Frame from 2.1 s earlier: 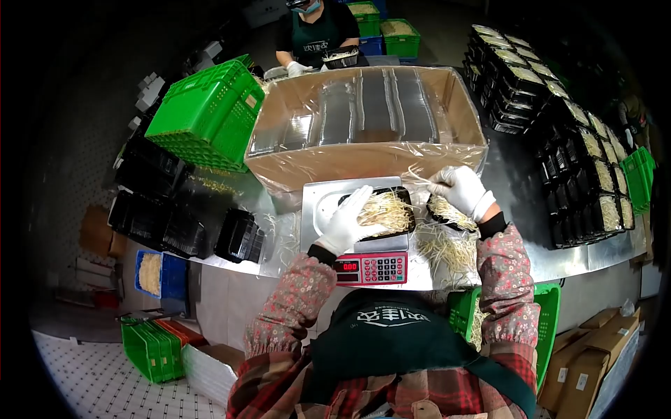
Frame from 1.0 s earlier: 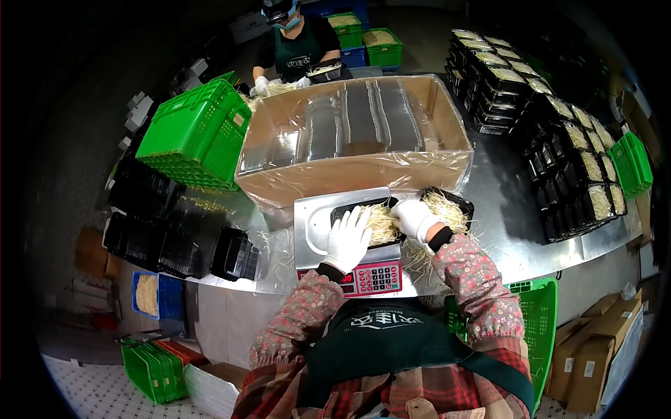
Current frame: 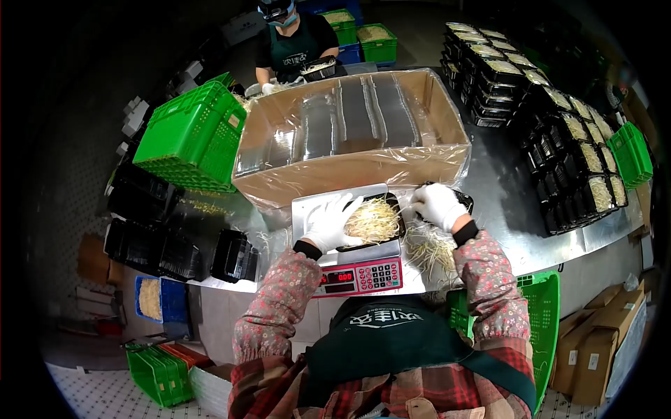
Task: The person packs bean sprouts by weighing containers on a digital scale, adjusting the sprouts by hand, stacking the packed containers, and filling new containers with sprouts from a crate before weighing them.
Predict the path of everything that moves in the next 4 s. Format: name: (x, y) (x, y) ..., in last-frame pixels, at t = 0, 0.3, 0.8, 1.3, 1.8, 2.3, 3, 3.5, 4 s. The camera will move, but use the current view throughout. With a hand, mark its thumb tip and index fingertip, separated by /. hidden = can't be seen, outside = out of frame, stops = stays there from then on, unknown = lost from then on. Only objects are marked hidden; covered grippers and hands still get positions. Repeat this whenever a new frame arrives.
clear plastic lid: hidden hidden hidden hidden hidden (420, 82) (383, 128) stops
left hand: (358, 243)/(358, 201) (353, 245)/(346, 198) (374, 225)/(371, 206) (367, 235)/(355, 210) (313, 275)/(305, 264) (308, 279)/(304, 269) (319, 275)/(318, 264) (308, 290)/(306, 281) (305, 294)/(302, 287)
right hand: (414, 205)/(417, 204) (434, 201)/(441, 188) (357, 217)/(370, 203) (413, 108)/(429, 94) (420, 114)/(434, 100) (431, 91)/(431, 83) (422, 118)/(424, 100) (435, 147)/(432, 126) (427, 146)/(423, 136)

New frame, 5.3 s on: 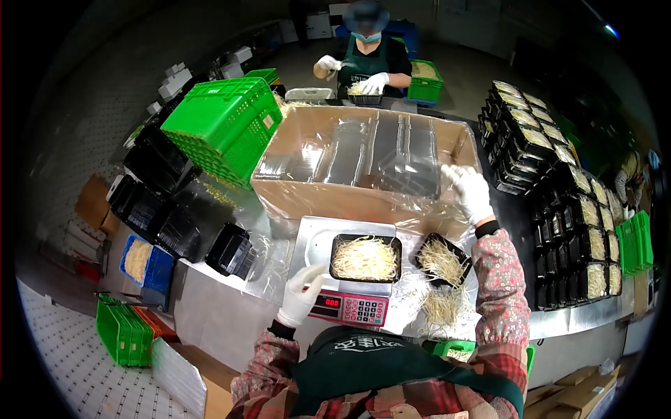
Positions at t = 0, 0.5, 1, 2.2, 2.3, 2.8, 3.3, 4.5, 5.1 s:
black plastic tray of bean sprouts: (365, 259) (365, 259) (365, 259) (364, 260) (365, 259) (374, 254) (395, 293) (517, 205) (517, 205)
clear plastic lid: (432, 186) (357, 237) (365, 253) (367, 256) (369, 256) (383, 246) (391, 290) (519, 203) (519, 203)
left hand: (319, 278)/(321, 267) (308, 221)/(309, 206) (318, 228)/(324, 221) (339, 237)/(339, 236) (340, 243)/(343, 242) (340, 274)/(337, 269) (368, 287)/(363, 280) (325, 255)/(314, 235) (429, 351)/(451, 337)
right hand: (457, 184)/(444, 168) (388, 281)/(380, 222) (353, 268)/(359, 243) (390, 242)/(392, 238) (389, 241)/(389, 242) (399, 271)/(402, 272) (430, 295)/(433, 282) (516, 230)/(514, 233) (499, 397)/(501, 393)

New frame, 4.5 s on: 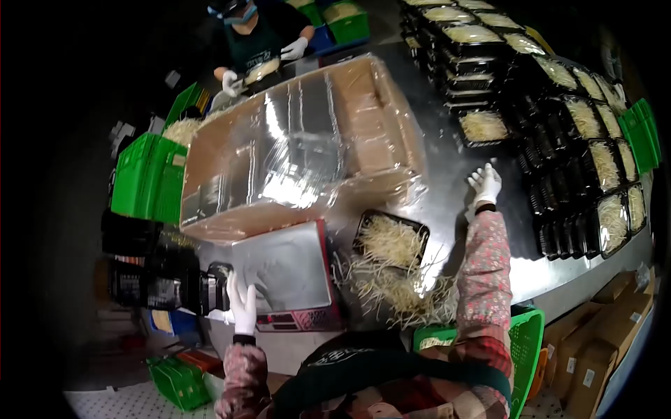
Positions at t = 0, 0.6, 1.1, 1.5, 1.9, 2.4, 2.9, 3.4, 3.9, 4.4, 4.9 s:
black plastic tray of bean sprouts: (391, 240) (391, 240) (399, 238) (391, 221) (413, 263) (402, 249) stops
left hand: (250, 285)/(233, 270) (379, 365)/(399, 349) (407, 269)/(415, 247) (419, 254)/(416, 231) (465, 331)/(472, 317) (479, 373)/(498, 360) (426, 365)/(442, 366) (448, 372)/(473, 359) (443, 359)/(466, 348) (432, 386)/(460, 385) (451, 369)/(485, 358)
right hand: (487, 163)/(487, 167) (493, 390)/(497, 382) outside (468, 410)/(478, 413) (468, 387)/(480, 397) (466, 408)/(499, 397) (425, 396)/(444, 379) (458, 380)/(479, 376) (453, 381)/(471, 369) (470, 385)/(494, 372) (451, 382)/(479, 374)

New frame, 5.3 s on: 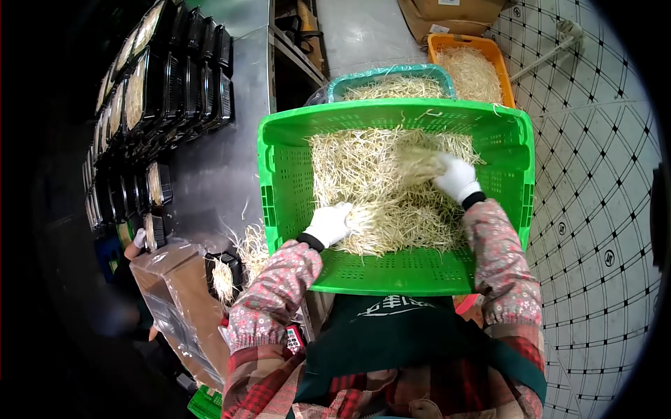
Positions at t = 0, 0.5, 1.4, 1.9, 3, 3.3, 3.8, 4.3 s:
black plastic tray of bean sprouts: (223, 277) (223, 277) (223, 277) (222, 279) (244, 350) (251, 350) stops
handful of bean sprouts: hidden (377, 196) (370, 193) (362, 222) (237, 302) (220, 386) (246, 374) (242, 368)
left hand: (354, 225)/(348, 210) (365, 214)/(362, 166) (334, 227)/(329, 207) (217, 315)/(209, 319) (259, 382)/(257, 377) (261, 389)/(260, 383) (249, 376)/(237, 378) (248, 376)/(237, 374)
right hand: (433, 171)/(430, 156) (397, 212)/(387, 163) (393, 191)/(382, 162) (369, 235)/(368, 196) (257, 312)/(229, 285) (232, 385)/(206, 379) (260, 377)/(243, 372) (235, 356)/(233, 352)

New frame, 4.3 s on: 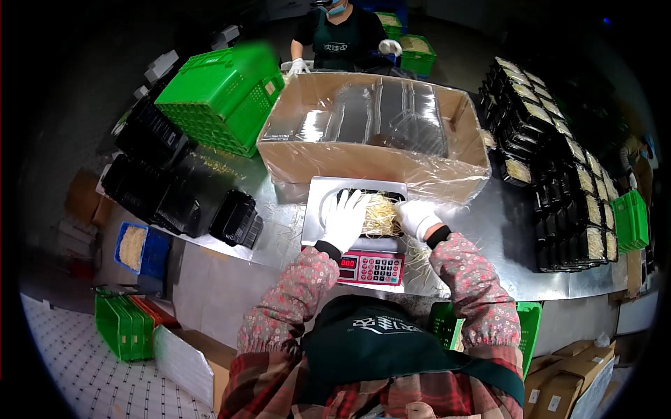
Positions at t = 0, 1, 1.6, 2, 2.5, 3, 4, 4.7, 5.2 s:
left hand: (361, 212)/(366, 197) (359, 208)/(360, 190) (319, 200)/(316, 185) (385, 231)/(383, 201) (387, 228)/(381, 191) (327, 218)/(314, 202) (375, 231)/(370, 193) (367, 215)/(369, 201) (370, 217)/(374, 200)
right hand: (401, 216)/(402, 213) (375, 228)/(370, 201) (449, 240)/(448, 230) (397, 230)/(400, 203) (438, 203)/(442, 201) (392, 217)/(390, 196) (447, 209)/(450, 208) (374, 216)/(375, 202) (397, 219)/(401, 219)

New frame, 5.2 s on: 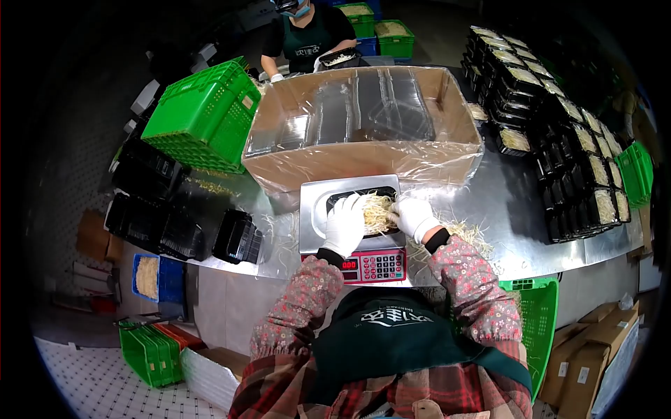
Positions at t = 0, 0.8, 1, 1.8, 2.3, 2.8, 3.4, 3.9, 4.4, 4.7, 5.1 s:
clear plastic lid: (399, 119) (399, 119) (399, 119) (399, 119) (398, 118) (339, 183) (363, 211) (368, 218) (370, 218) (370, 217) (366, 213)
left hand: (361, 216)/(363, 199) (318, 233)/(310, 217) (338, 229)/(325, 207) (372, 216)/(369, 197) (376, 235)/(361, 200) (289, 177)/(296, 165) (329, 216)/(324, 205) (336, 217)/(338, 214) (335, 216)/(335, 211) (333, 217)/(331, 212) (338, 237)/(336, 234)
right hand: (389, 215)/(393, 214) (404, 216)/(405, 215) (380, 204)/(378, 198) (357, 205)/(365, 198) (404, 132)/(411, 115) (361, 193)/(348, 179) (393, 203)/(392, 190) (388, 191)/(388, 193) (389, 190)/(391, 192) (396, 195)/(400, 199) (400, 222)/(405, 220)

